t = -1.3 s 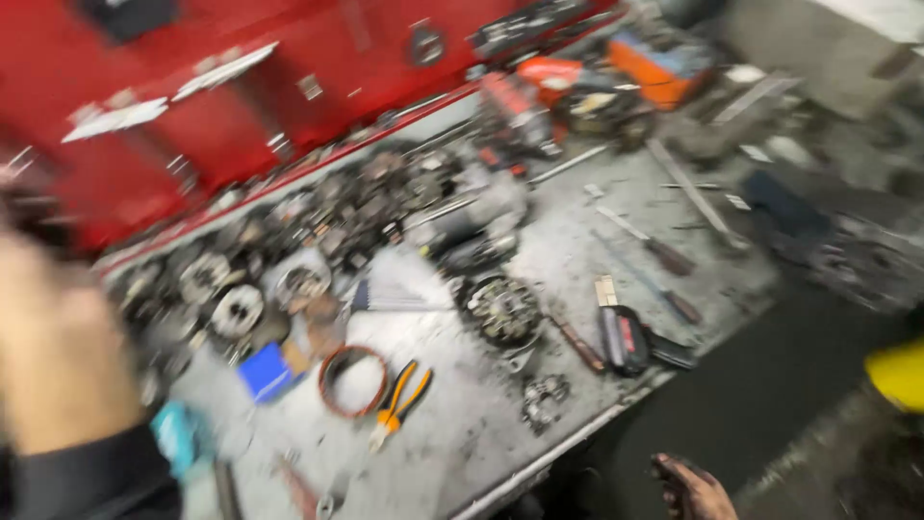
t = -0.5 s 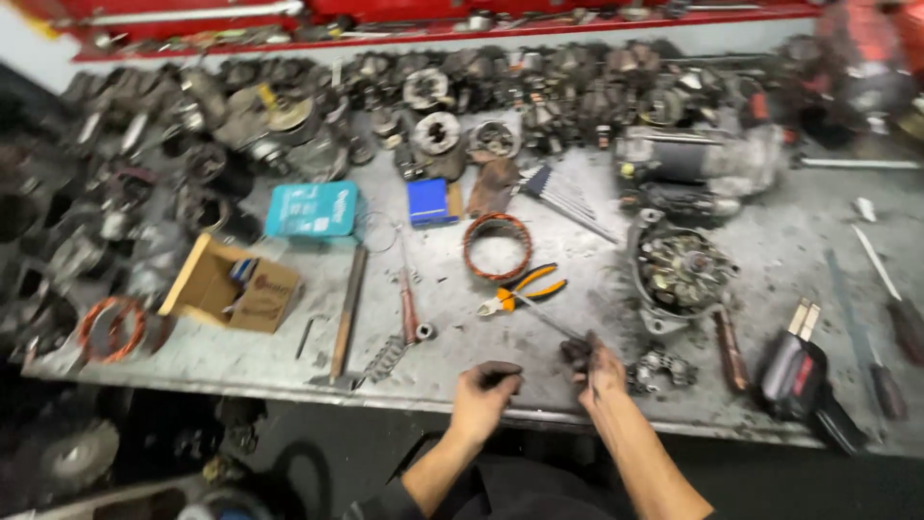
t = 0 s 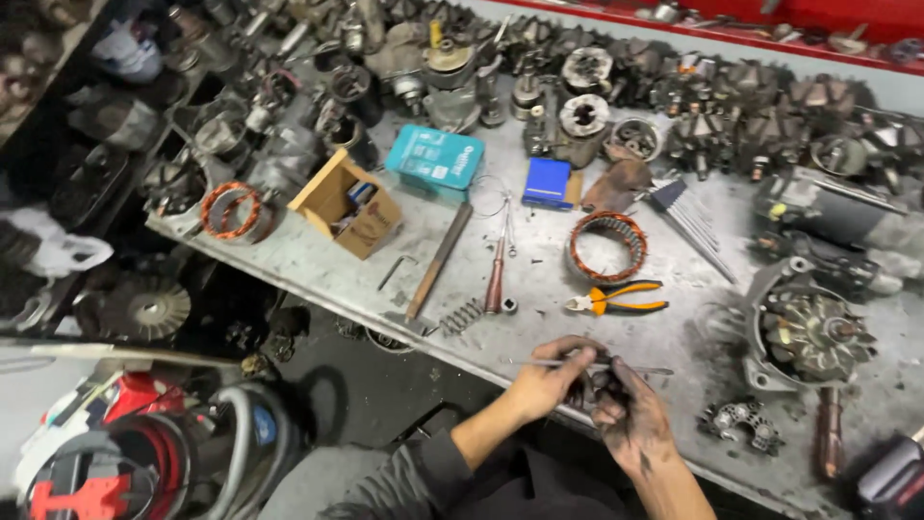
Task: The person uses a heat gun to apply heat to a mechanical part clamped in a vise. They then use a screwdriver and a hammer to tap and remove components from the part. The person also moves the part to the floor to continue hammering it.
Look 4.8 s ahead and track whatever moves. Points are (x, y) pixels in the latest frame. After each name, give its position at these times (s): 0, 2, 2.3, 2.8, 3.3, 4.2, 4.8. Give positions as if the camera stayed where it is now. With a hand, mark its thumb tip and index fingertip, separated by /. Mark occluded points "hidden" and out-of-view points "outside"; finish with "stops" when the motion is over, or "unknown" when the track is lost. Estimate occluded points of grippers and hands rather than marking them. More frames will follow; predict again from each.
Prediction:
long thin flat-tipped steel rod: (592, 367) outside outside outside outside outside outside
wooden-handled hammer: (436, 269) hidden hidden outside outside outside outside
small black alternator component: (603, 387) outside outside outside outside outside outside
left hand: (588, 354)/(594, 348) outside unknown
right hand: (622, 364)/(609, 364) outside outside outside outside outside outside

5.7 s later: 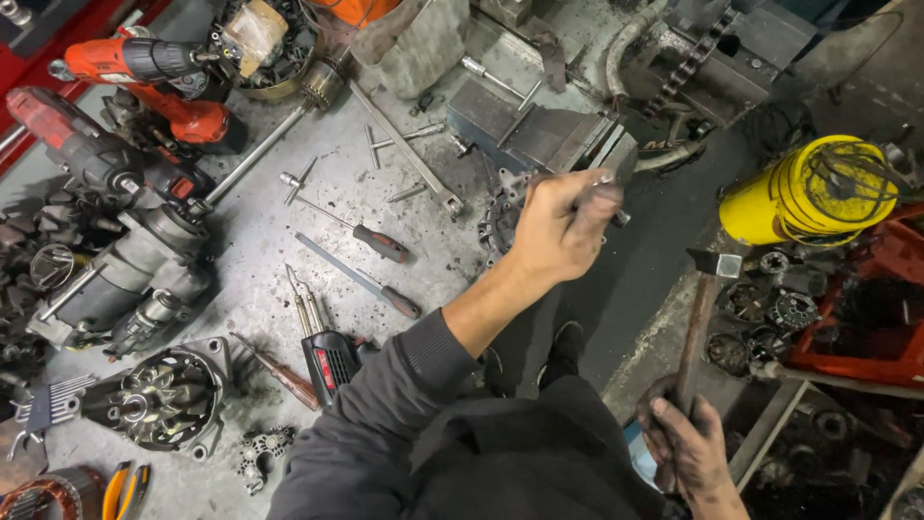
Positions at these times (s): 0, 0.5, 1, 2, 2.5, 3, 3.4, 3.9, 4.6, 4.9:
long thin flat-tipped steel rod: (599, 188) (581, 173) (576, 158) (594, 151) (569, 148) (426, 228) (330, 310) (332, 290) (540, 140) (571, 140)
wooden-handled hammer: (694, 339) (689, 336) (688, 335) (777, 281) outside (709, 219) (646, 235) (654, 274) (705, 317) (711, 327)
small black alternator component: (657, 402) (653, 399) (655, 399) (798, 371) (900, 324) hidden hidden hidden hidden hidden
left hand: (615, 187)/(601, 209) (591, 183)/(586, 212) (590, 168)/(580, 204) (589, 164)/(603, 177) (560, 177)/(582, 192) (418, 251)/(456, 253) (327, 325)/(382, 318) (337, 303)/(396, 297) (525, 161)/(560, 188) (555, 166)/(576, 190)
right hand: (660, 402)/(654, 401) (653, 397)/(649, 396) (661, 394)/(653, 396) (755, 365)/(753, 350) outside/(888, 353) (721, 244)/(716, 259) (663, 254)/(660, 267) (659, 287)/(665, 299) (712, 346)/(704, 354) (713, 348)/(707, 356)

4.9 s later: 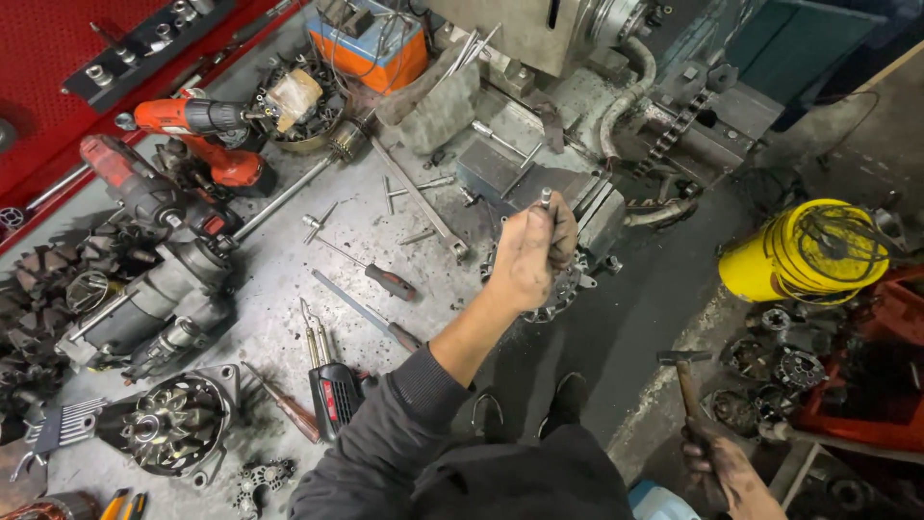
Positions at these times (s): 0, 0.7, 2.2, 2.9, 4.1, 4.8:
long thin flat-tipped steel rod: (544, 201) (562, 197) (596, 220) (593, 234) (577, 237) (590, 278)
wooden-handled hammer: (693, 404) (696, 406) (825, 226) (760, 266) (849, 277) (785, 301)
left hand: (532, 215)/(551, 242) (551, 209)/(581, 236) (612, 228)/(610, 245) (613, 236)/(612, 253) (592, 241)/(589, 261) (603, 276)/(618, 270)
right hand: (697, 425)/(692, 435) (708, 432)/(695, 435) (816, 355)/(832, 326) (811, 389)/(824, 363) (810, 406)/(831, 374) (832, 417)/(859, 399)

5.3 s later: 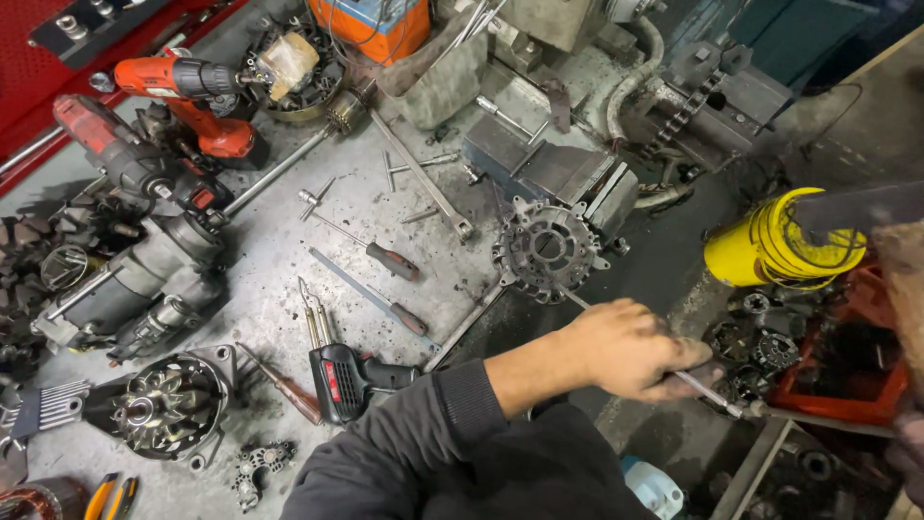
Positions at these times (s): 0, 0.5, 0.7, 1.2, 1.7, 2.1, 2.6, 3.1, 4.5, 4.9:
long thin flat-tipped steel rod: (653, 357) (647, 346) (626, 327) (600, 319) (604, 327) (604, 325) (593, 322) (586, 306) (516, 218) (488, 293)
wooden-handled hammer: (811, 342) (825, 399) (829, 418) (712, 446) (735, 452) (693, 432) (753, 443) (709, 414) (726, 389) (720, 388)
left hand: (695, 388)/(694, 361) (693, 388)/(686, 365) (674, 367)/(666, 345) (646, 354)/(635, 334) (646, 358)/(634, 341) (645, 353)/(632, 336) (634, 344)/(619, 331) (635, 331)/(623, 319) (496, 219)/(522, 262) (511, 298)/(494, 323)

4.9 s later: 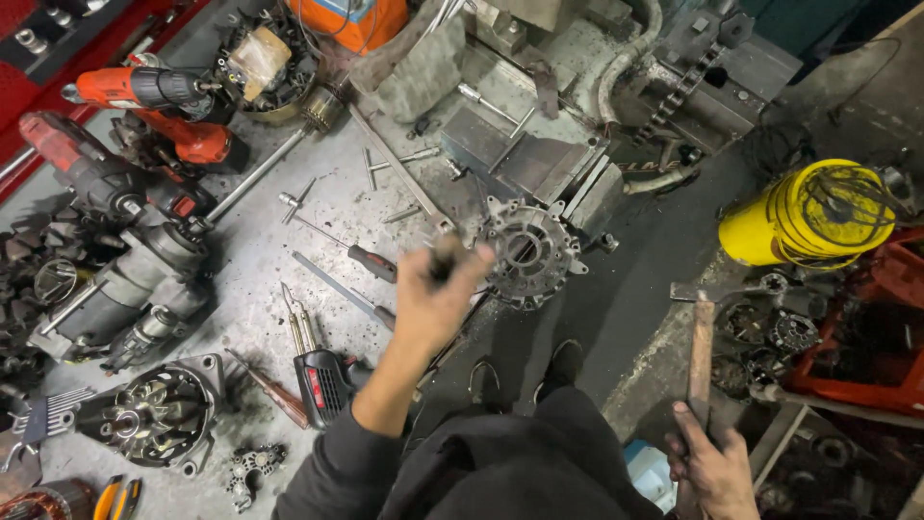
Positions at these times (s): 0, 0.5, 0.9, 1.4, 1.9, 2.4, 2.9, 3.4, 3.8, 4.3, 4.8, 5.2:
long thin flat-tipped steel rod: (448, 253) (463, 306) (422, 270) (420, 218) (418, 247) (390, 233) stops
wooden-handled hammer: (700, 364) (696, 321) (631, 136) (556, 96) (540, 105) stops
round aluminium alternator end housing: (525, 253) (525, 253) (525, 253) (525, 253) (525, 253) (523, 236) (537, 228) (554, 208) (564, 197) (520, 222) (515, 258) (517, 252)
small black alternator component: hidden hidden hidden hidden (642, 219) (644, 205) (646, 190) (649, 174) (639, 146) (627, 158) (616, 269) (603, 263)
steel vise handle: (606, 243) (606, 243) (606, 243) (606, 243) (606, 243) (600, 232) (606, 224) (669, 194) (669, 194) (669, 194) (626, 239) (603, 242)
left hand: (482, 259)/(469, 284) (507, 312)/(484, 304) (436, 271)/(431, 266) (431, 204)/(419, 211) (441, 204)/(428, 206) (489, 209)/(488, 214) (521, 179)/(502, 211) (586, 157)/(545, 181) (602, 143)/(579, 163) (543, 195)/(509, 202) (506, 261)/(484, 238) (505, 252)/(485, 229)
right hand: (678, 407)/(679, 419) (682, 369)/(683, 380) (663, 174)/(677, 147) (591, 112)/(586, 86) (647, 234)/(638, 207) (573, 240)/(574, 237) (572, 243)/(584, 233) (655, 191)/(646, 164) (620, 149)/(609, 152) (611, 160)/(603, 151) (635, 249)/(607, 246) (595, 244)/(596, 244)

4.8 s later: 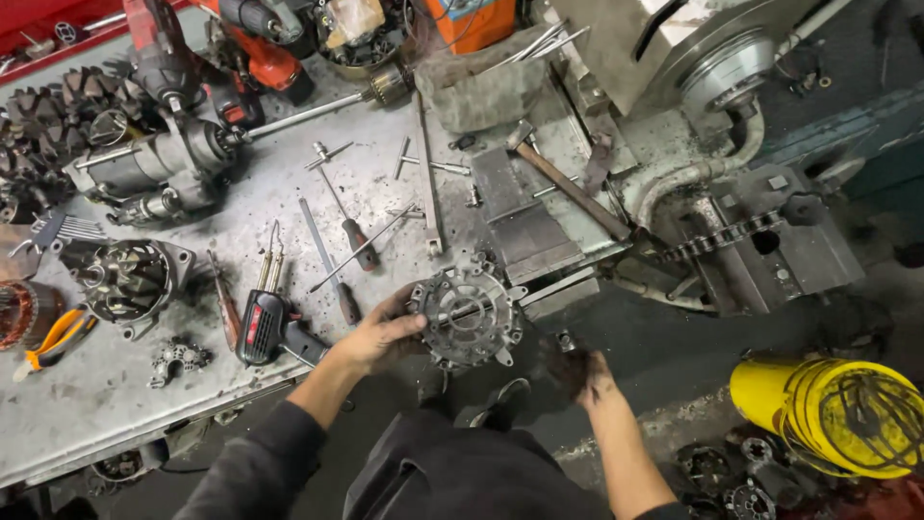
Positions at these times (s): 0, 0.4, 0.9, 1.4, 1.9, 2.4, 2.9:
round aluminium alternator end housing: (466, 313) (478, 309) (500, 308) (485, 293) (403, 326) (384, 335) (371, 338)
small black alternator component: (566, 364) (574, 349) (644, 334) (547, 463) (627, 254) (613, 290) (606, 273)
steel vise handle: (566, 344) (569, 331) (602, 299) (581, 296) (581, 296) hidden hidden
left hand: (421, 320)/(426, 287) (433, 309)/(438, 277) (435, 307)/(441, 276) (402, 285)/(422, 265) (352, 317)/(344, 298) (358, 306)/(343, 290) (357, 305)/(337, 285)
right hand: (590, 353)/(569, 337) (575, 327)/(574, 327) (606, 312)/(612, 303) (540, 475)/(538, 455) (596, 255)/(615, 243) (591, 297)/(588, 283) (588, 302)/(583, 276)

